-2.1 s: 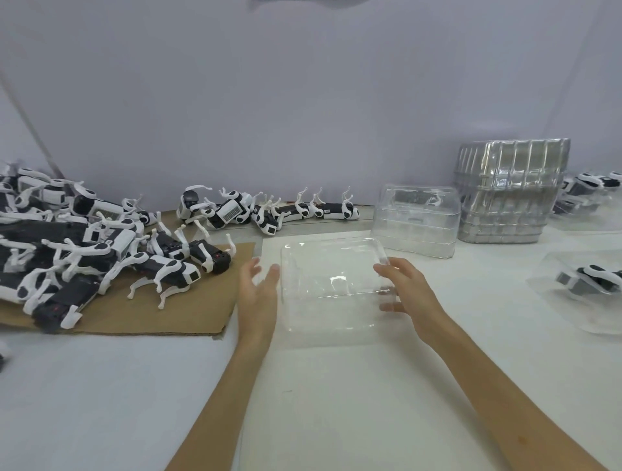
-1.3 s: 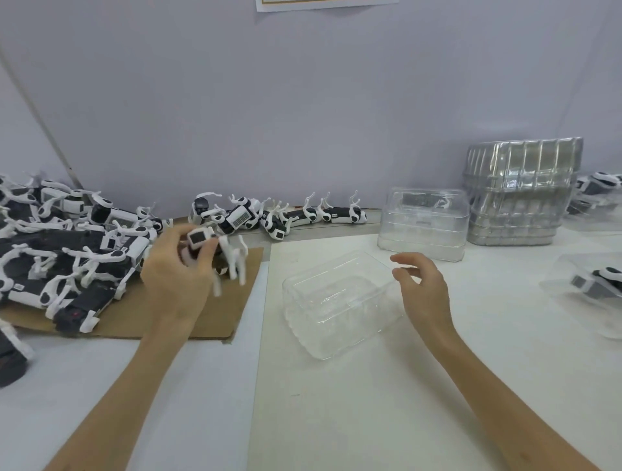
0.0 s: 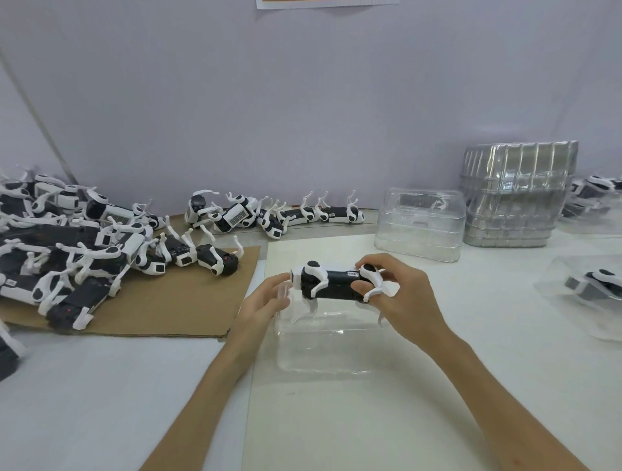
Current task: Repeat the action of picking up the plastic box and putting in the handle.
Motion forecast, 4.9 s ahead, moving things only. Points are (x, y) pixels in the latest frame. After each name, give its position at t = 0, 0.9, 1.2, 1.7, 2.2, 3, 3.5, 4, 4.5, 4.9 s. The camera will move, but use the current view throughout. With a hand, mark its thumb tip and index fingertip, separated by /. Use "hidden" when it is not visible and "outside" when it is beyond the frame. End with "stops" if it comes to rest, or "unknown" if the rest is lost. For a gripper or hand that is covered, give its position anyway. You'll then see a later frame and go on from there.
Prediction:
clear plastic tray: (328, 325) (333, 328) (332, 326) (337, 325) (334, 305) (324, 284) (328, 287) (311, 284) (328, 287) (324, 286)
black and white robot dog toy: (337, 284) (336, 295) (335, 298) (340, 303) (334, 291) (322, 281) (326, 284) (316, 277) (337, 282) (334, 278)
left hand: (289, 302)/(296, 277) (300, 307)/(312, 292) (306, 315)/(311, 289) (302, 309)/(315, 292) (299, 288)/(289, 258) (303, 290)/(272, 256) (312, 296)/(288, 273) (319, 290)/(278, 274) (345, 308)/(300, 277) (339, 296)/(284, 270)
right hand: (352, 284)/(358, 269) (353, 290)/(356, 280) (347, 294)/(353, 288) (384, 305)/(351, 286) (372, 268)/(367, 262) (356, 288)/(367, 232) (345, 284)/(371, 243) (328, 306)/(338, 284) (339, 302)/(351, 300) (335, 297)/(344, 291)

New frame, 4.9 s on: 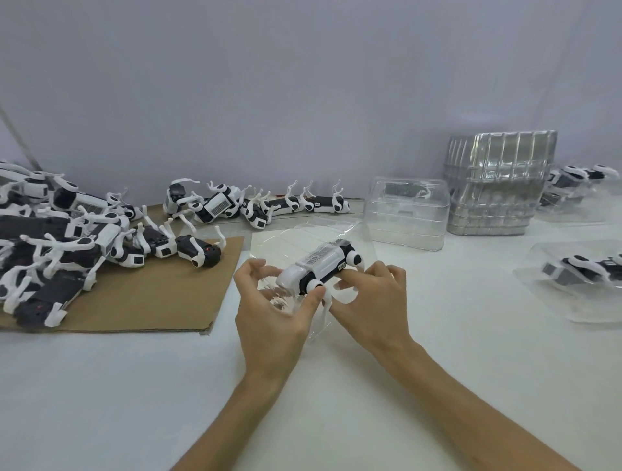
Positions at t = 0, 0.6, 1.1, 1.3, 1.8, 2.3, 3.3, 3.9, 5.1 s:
clear plastic tray: (309, 275) (293, 279) (308, 300) (312, 302) (331, 301) (487, 294) (614, 279) (592, 255) (592, 255)
black and white robot dog toy: (320, 267) (292, 270) (311, 286) (315, 286) (343, 283) (490, 283) (616, 267) (604, 257) (604, 257)
clear plastic tray: hidden hidden hidden hidden hidden hidden hidden (405, 204) (327, 244)
clear plastic tray: hidden hidden hidden hidden hidden hidden hidden (406, 199) (326, 239)
left hand: (325, 286)/(268, 260) (266, 266)/(227, 260) (296, 288)/(304, 283) (297, 288)/(305, 289) (312, 304)/(311, 271) (326, 326)/(320, 278) (325, 328)/(319, 280) (324, 328)/(328, 298) (292, 278)/(303, 286)
right hand: (321, 286)/(330, 281) (315, 313)/(311, 297) (349, 278)/(332, 268) (350, 277)/(331, 271) (365, 261)/(356, 244) (406, 274)/(398, 255) (539, 266)/(535, 255) (411, 228)/(412, 207) (338, 255)/(343, 244)

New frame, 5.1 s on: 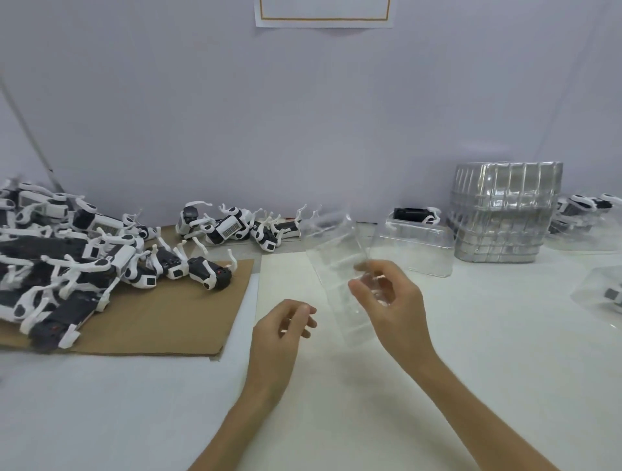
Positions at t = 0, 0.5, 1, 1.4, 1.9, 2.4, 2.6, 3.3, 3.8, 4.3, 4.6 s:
clear plastic tray: (340, 272) (321, 279) (315, 283) (314, 280) (313, 276) (283, 283) (270, 279) (258, 279) (275, 279) (285, 283) (302, 268)
clear plastic tray: (340, 268) (321, 275) (315, 279) (314, 276) (318, 271) (366, 253) (372, 260) (410, 232) (417, 233) stops
left hand: (305, 305)/(316, 313) (323, 313)/(334, 307) (320, 314)/(326, 313) (323, 311)/(311, 333) (316, 303)/(323, 307) (261, 284)/(272, 303) (241, 280)/(252, 299) (227, 282)/(240, 299) (233, 292)/(250, 313) (250, 299)/(264, 312) (241, 295)/(267, 294)
right hand: (351, 282)/(356, 272) (330, 314)/(337, 294) (325, 319)/(334, 309) (325, 319)/(331, 309) (338, 308)/(340, 292) (396, 292)/(385, 260) (390, 298)/(374, 271) (430, 234)/(425, 211) (325, 305)/(324, 293) (341, 300)/(336, 283) (362, 282)/(353, 281)

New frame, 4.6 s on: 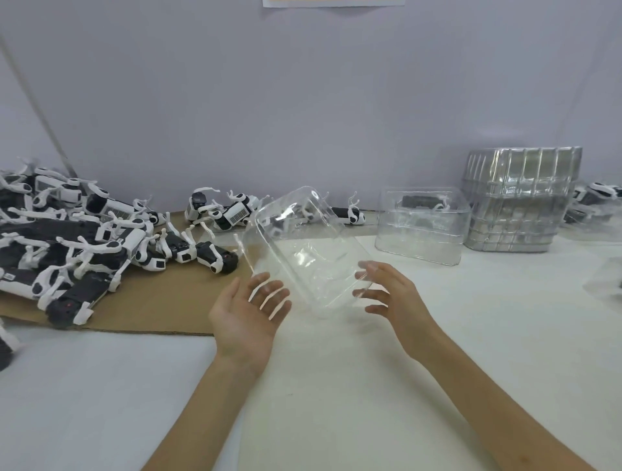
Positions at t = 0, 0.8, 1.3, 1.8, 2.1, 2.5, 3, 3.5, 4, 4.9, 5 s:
clear plastic tray: (305, 251) (341, 332) (341, 332) (341, 332) (341, 332) (341, 334) (339, 333) (344, 325) (334, 292) (327, 289) (326, 290)
black and white robot dog toy: (217, 257) (220, 256) (340, 208) (411, 246) (365, 256) (345, 304) (345, 312) (343, 306) (332, 287) (327, 281) (326, 282)
left hand: (245, 277)/(271, 276) (228, 260)/(230, 263) (327, 221)/(332, 219) (311, 290)/(309, 262) (298, 301)/(303, 278) (296, 299)/(301, 274) (300, 300)/(301, 273) (308, 303)/(303, 296) (313, 295)/(281, 252) (310, 305)/(263, 262) (309, 305)/(262, 262)
right hand: (366, 266)/(356, 266) (397, 272)/(386, 266) (401, 240)/(379, 235) (404, 254)/(394, 234) (367, 276)/(370, 236) (353, 308)/(336, 291) (355, 310)/(340, 297) (376, 265)/(375, 273) (363, 279)/(371, 236) (363, 293)/(371, 239) (358, 293)/(371, 242)

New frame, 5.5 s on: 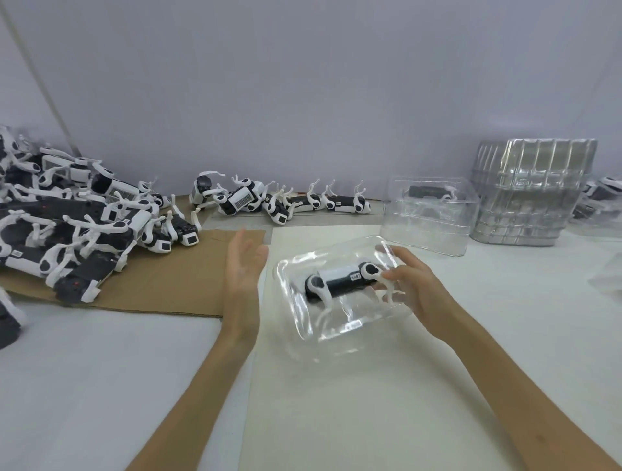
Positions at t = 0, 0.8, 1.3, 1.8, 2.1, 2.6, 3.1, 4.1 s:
clear plastic tray: (340, 293) (335, 341) (336, 344) (336, 350) (342, 342) (395, 344) (422, 331) outside
black and white robot dog toy: (342, 282) (328, 325) (330, 328) (329, 334) (337, 331) (400, 330) (425, 317) outside
left hand: (268, 247)/(254, 224) (318, 279)/(333, 308) (329, 303)/(344, 320) (329, 303)/(342, 320) (304, 277)/(316, 290) (279, 274)/(299, 283) (254, 268)/(281, 278) (265, 269)/(284, 277)
right hand: (382, 277)/(369, 249) (347, 317)/(341, 298) (345, 326)/(354, 312) (346, 301)/(346, 301) (358, 366)/(349, 329) (319, 382)/(318, 321) (291, 304)/(327, 269) (565, 285)/(565, 277)

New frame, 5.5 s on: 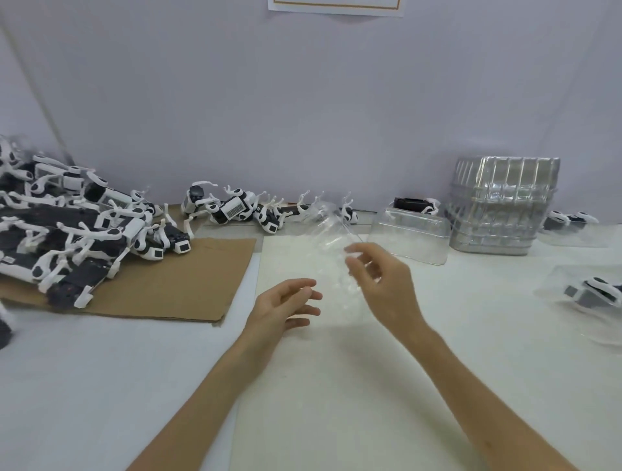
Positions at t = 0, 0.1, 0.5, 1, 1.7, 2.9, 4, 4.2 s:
clear plastic tray: (338, 254) (321, 253) (310, 260) (315, 261) (295, 257) (327, 304) (332, 301) (332, 301)
black and white robot dog toy: (337, 214) (337, 214) (337, 214) (337, 214) (337, 214) (337, 214) (336, 199) (351, 205)
left hand: (310, 287)/(317, 283) (314, 289)/(320, 285) (311, 289)/(315, 292) (307, 282)/(308, 286) (309, 294)/(299, 304) (281, 290)/(277, 256) (287, 283)/(291, 261) (286, 290)/(290, 264)
right hand: (348, 260)/(345, 255) (333, 277)/(332, 270) (325, 293)/(330, 277) (331, 287)/(333, 275) (317, 285)/(313, 269) (341, 248)/(335, 236) (331, 189)/(343, 183) (355, 191)/(363, 180)

